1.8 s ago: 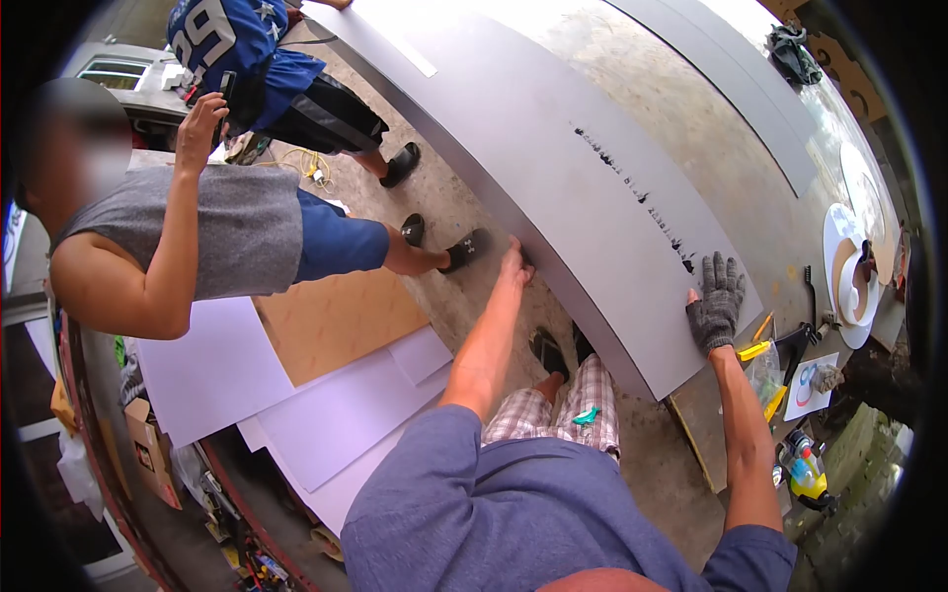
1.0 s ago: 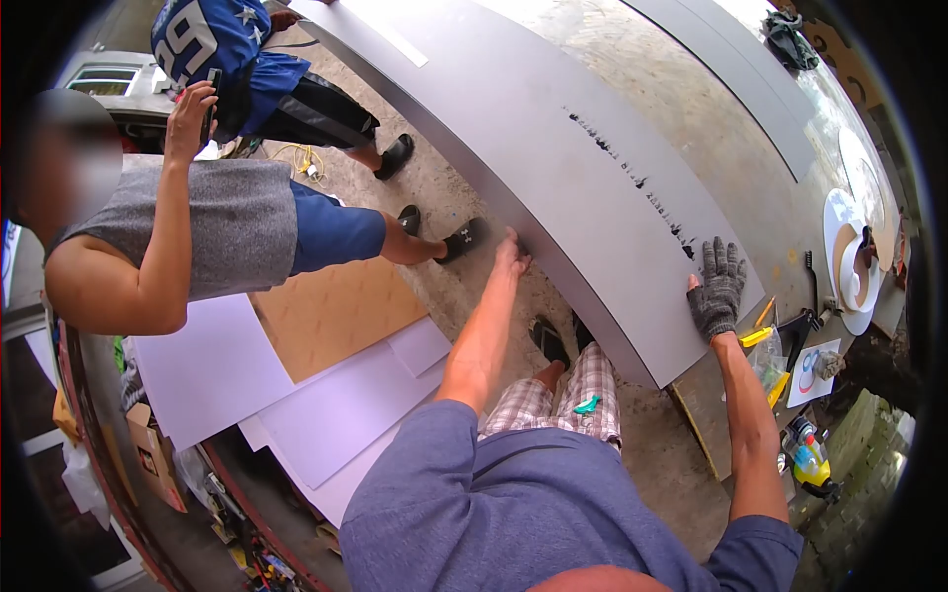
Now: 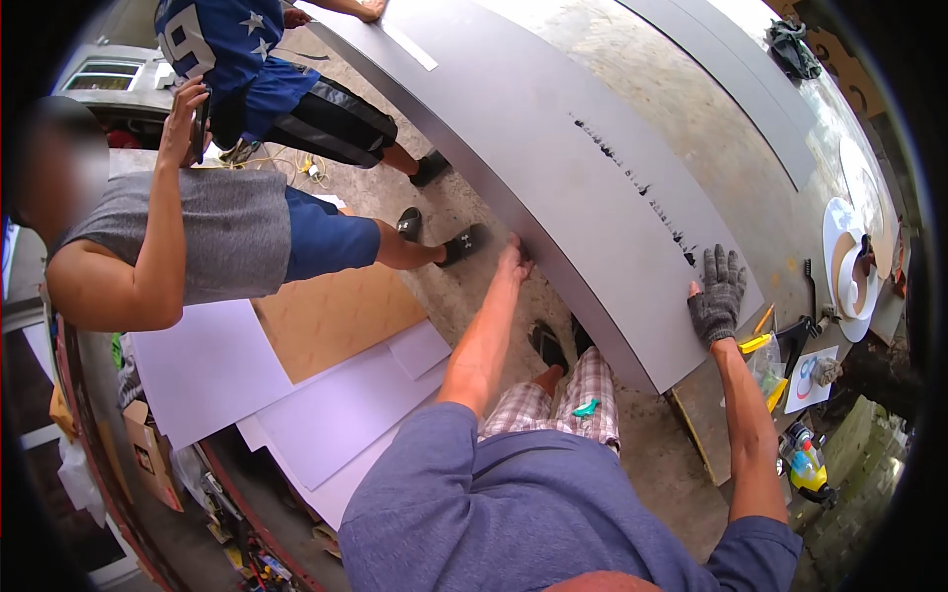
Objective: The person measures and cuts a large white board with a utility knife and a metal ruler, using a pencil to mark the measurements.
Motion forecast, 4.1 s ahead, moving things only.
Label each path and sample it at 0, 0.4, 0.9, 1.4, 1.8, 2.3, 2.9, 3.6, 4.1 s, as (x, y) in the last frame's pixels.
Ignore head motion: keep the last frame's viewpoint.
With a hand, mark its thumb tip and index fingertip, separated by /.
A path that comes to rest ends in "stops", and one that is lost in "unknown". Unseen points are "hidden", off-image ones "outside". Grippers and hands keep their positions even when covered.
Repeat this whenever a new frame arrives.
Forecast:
large grey-white board with black marks: (551, 148) (552, 151) (555, 150) (555, 151) (574, 150) (555, 150) stops
long grey-white board strip: (510, 210) (510, 212) (514, 215) (513, 220) (521, 224) (518, 219) (522, 226) (521, 216) (503, 193)
left hand: (511, 229)/(525, 228) (513, 231)/(525, 228) (514, 237)/(523, 233) (510, 236)/(519, 235) (515, 235)/(519, 236) (520, 240)/(523, 239) (519, 246)/(526, 246) (529, 252)/(536, 252) (533, 247)/(540, 248)
right hand: (697, 287)/(711, 250) (697, 287)/(711, 251) (697, 286)/(711, 249) (697, 285)/(711, 248) (695, 284)/(710, 247) (554, 159)/(554, 137) (398, 80)/(417, 77) (372, 60)/(388, 70) (360, 61)/(365, 71)

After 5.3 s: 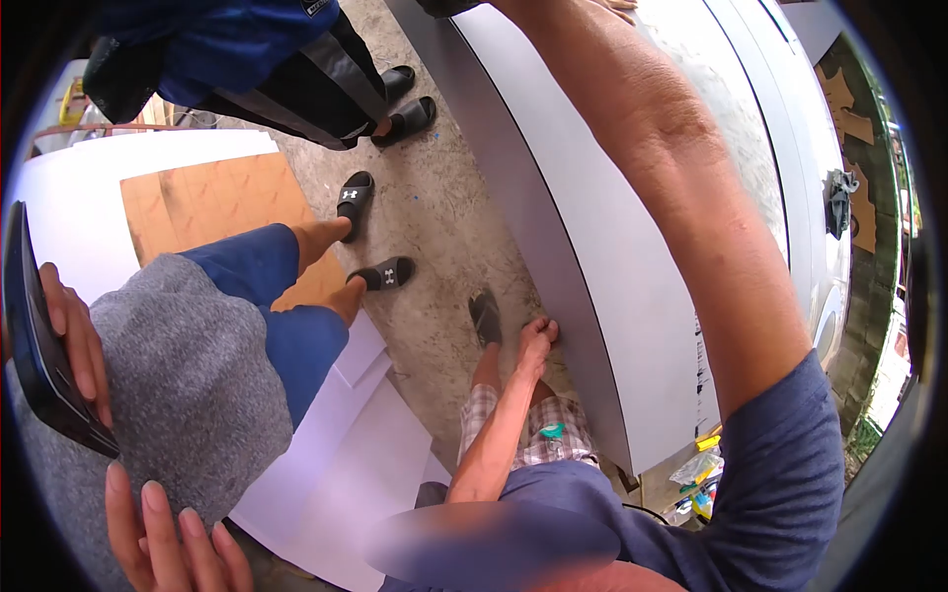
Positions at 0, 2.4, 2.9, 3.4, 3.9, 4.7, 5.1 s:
large grey-white board with black marks: (595, 207) (595, 207) (595, 207) (595, 207) (595, 207) (645, 191) (616, 157)
long grey-white board strip: (533, 237) (536, 291) (542, 299) (544, 313) (542, 314) (537, 258) (525, 227)
grey utility knife: hidden hidden hidden hidden (553, 275) (595, 292) (607, 273)
left hand: (555, 319)/(561, 322) (542, 335)/(540, 327) (537, 339)/(536, 329) (533, 340)/(533, 334) (532, 333)/(533, 330) (480, 230)/(492, 234) (483, 239)/(499, 248)
right hand: (409, 4)/(410, 11) (491, 110)/(491, 103) (517, 180)/(516, 171) (530, 217)/(529, 205) (562, 291)/(561, 265) (599, 312)/(597, 284) (616, 294)/(609, 270)

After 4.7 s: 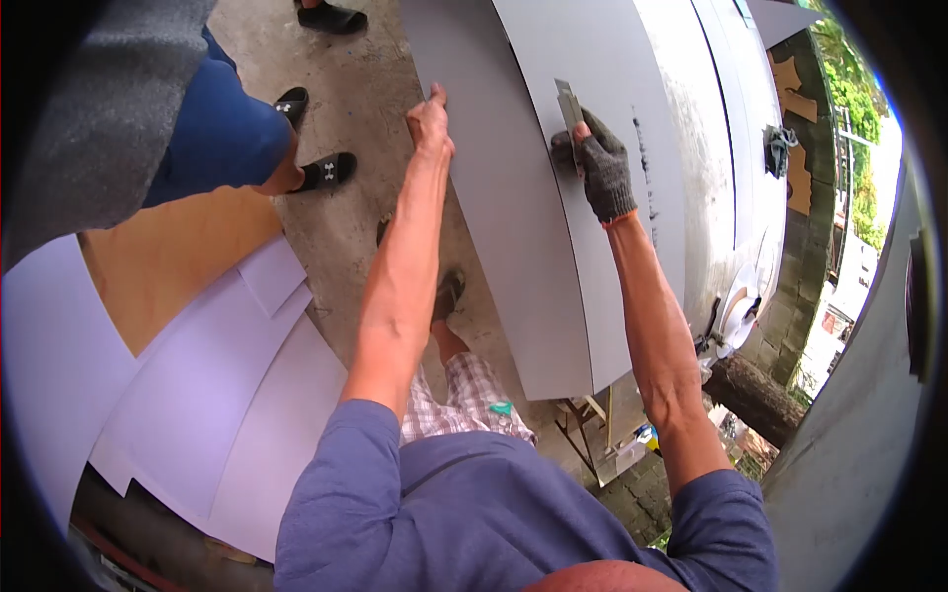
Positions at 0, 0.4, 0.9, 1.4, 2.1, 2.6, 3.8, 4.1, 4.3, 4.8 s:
large grey-white board with black marks: (600, 74) (570, 48) (563, 42) (569, 49) (575, 40) (593, 64) (607, 54) stops
long grey-white board strip: (492, 118) (485, 81) (478, 83) (476, 86) (468, 71) (476, 89) (482, 102) (486, 101) (491, 110) (491, 135)
grey utility knife: (570, 110) (579, 100) (581, 103) (580, 104) (585, 104) (583, 102) (536, 58) (520, 39) (530, 64) (540, 137)
left hand: (436, 82)/(445, 97) (441, 87)/(453, 104) (436, 71)/(443, 82) (433, 82)/(446, 90) (411, 75)/(423, 96) (413, 73)/(428, 90) (425, 75)/(438, 97) (429, 74)/(440, 98) (430, 76)/(442, 98) (418, 86)/(424, 107)
right hand: (579, 121)/(570, 109) (593, 114)/(579, 104) (593, 111)/(582, 103) (593, 113)/(581, 105) (598, 110)/(582, 101) (595, 111)/(581, 105) (544, 75)/(547, 52) (534, 74)/(535, 71) (546, 92)/(542, 91) (551, 156)/(552, 151)

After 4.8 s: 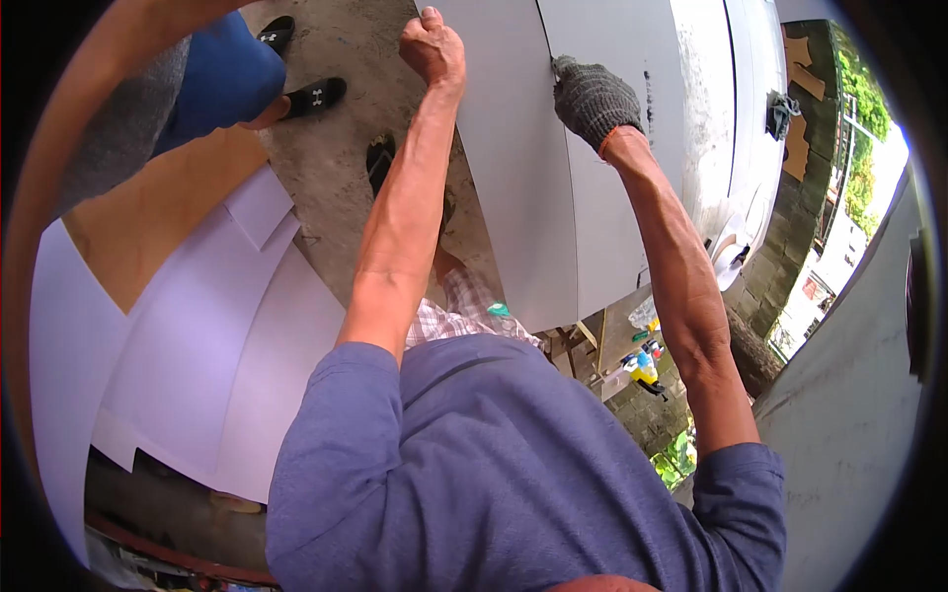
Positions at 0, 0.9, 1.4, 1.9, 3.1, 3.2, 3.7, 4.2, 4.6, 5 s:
long grey-white board strip: (501, 59) (497, 116) (513, 140) (513, 150) (504, 162) (506, 161) (506, 169) (498, 164) (483, 139) (447, 67)
grey utility knife: (555, 67) (568, 161) (567, 157) (568, 178) (570, 220) (569, 218) (571, 238) (571, 297) (574, 433) (579, 361)
left hand: (426, 8)/(430, 28) (414, 6)/(417, 29) (465, 92)/(463, 127) (451, 81)/(448, 114) (453, 75)/(456, 104) (452, 73)/(457, 100) (448, 69)/(454, 95) (448, 65)/(449, 71) (447, 51)/(449, 56) (408, 61)/(421, 78)
right hand: (566, 86)/(566, 81) (581, 192)/(581, 165) (586, 188)/(586, 172) (583, 216)/(586, 186) (578, 252)/(585, 248) (576, 249)/(584, 247) (575, 268)/(580, 265) (574, 319)/(579, 316) (575, 436)/(574, 437) (586, 369)/(580, 368)

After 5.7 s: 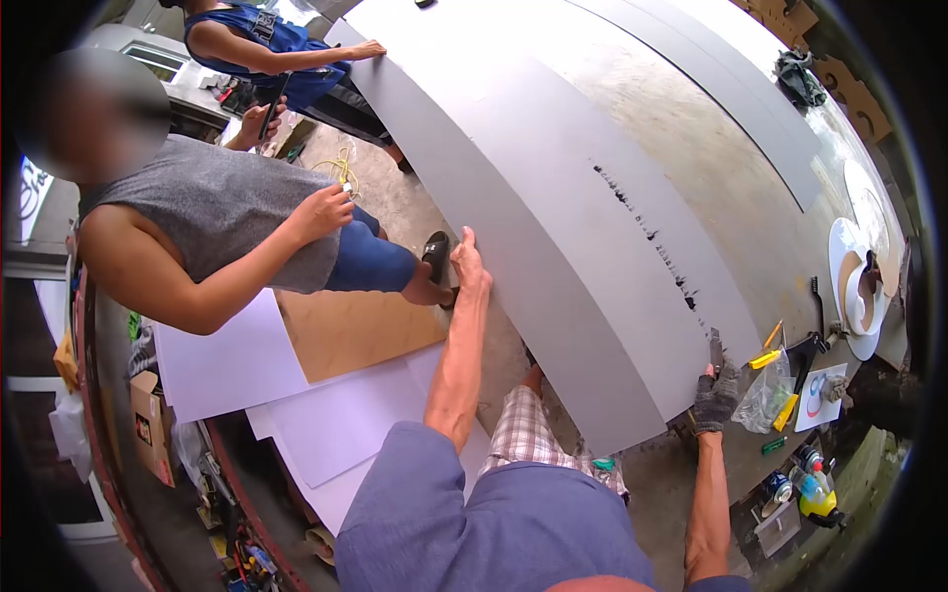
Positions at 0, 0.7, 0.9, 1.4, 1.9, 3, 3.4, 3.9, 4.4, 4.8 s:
long grey-white board strip: (496, 219) (572, 189) (562, 177) (588, 131) (635, 86) (625, 80) (645, 83) (662, 85) (641, 58) (641, 58)
left hand: (464, 226)/(479, 231) (537, 183)/(551, 190) (520, 166)/(534, 168) (557, 120)/(558, 117) (613, 57)/(608, 62) (620, 104)/(598, 82) (644, 105)/(622, 79) (679, 109)/(652, 76) (673, 109)/(648, 80) (593, 152)/(567, 126)
right hand: (711, 368)/(725, 356) (760, 382)/(748, 366) (774, 381)/(765, 376) (784, 422)/(773, 419) (804, 394)/(792, 389) (795, 243)/(790, 265) (806, 229)/(801, 239) (793, 205)/(809, 215) (723, 233)/(740, 221) (723, 238)/(741, 229)

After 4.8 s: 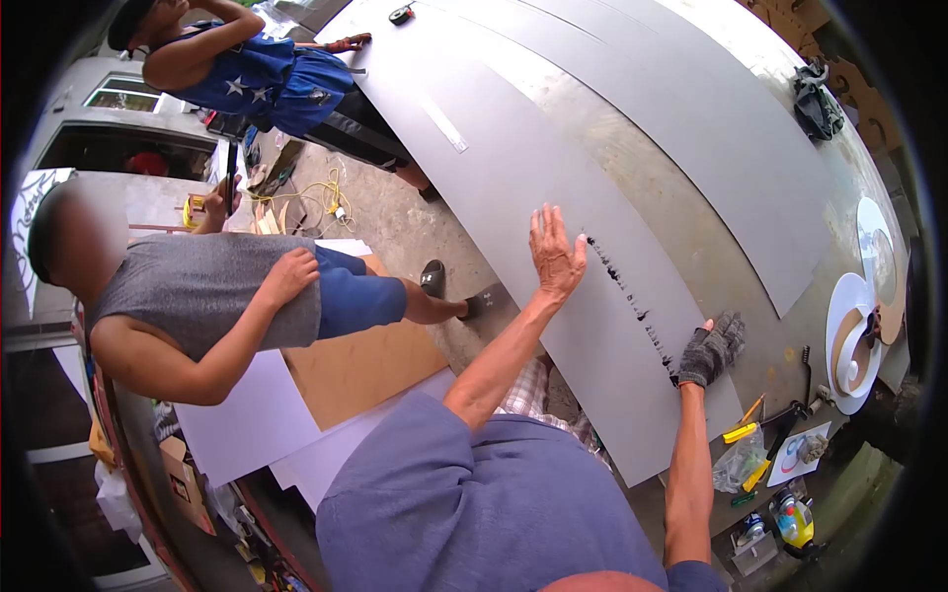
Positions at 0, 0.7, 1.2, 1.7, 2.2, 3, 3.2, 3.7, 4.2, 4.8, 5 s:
large grey-white board with black marks: (511, 200) (524, 210) (530, 192) (530, 195) (540, 198) stops
grey utility knife: (695, 430) (695, 430) (695, 430) (695, 430) (707, 432) (713, 435) stops
long metal ruler: (437, 118) hidden hidden hidden (436, 112) (393, 84) (399, 107) (459, 187) (565, 296) (703, 331) (757, 362)
left hand: (581, 239)/(554, 209) (476, 206)/(477, 212) (467, 139)/(433, 151) (468, 134)/(428, 137) (458, 124)/(442, 128) (436, 171)/(429, 172) (446, 188)/(443, 187) (519, 302)/(519, 297) (593, 357)/(595, 361) (707, 352)/(704, 349) (768, 358)/(764, 356)
right hand: (712, 322)/(733, 312) (704, 451)/(713, 441) (667, 477)/(676, 476) (693, 439)/(706, 432) (694, 443)/(711, 441) (696, 444)/(712, 444) (707, 442)/(722, 440) (698, 425)/(710, 420) (642, 454)/(637, 440) (635, 502)/(630, 497) (633, 491)/(629, 484)

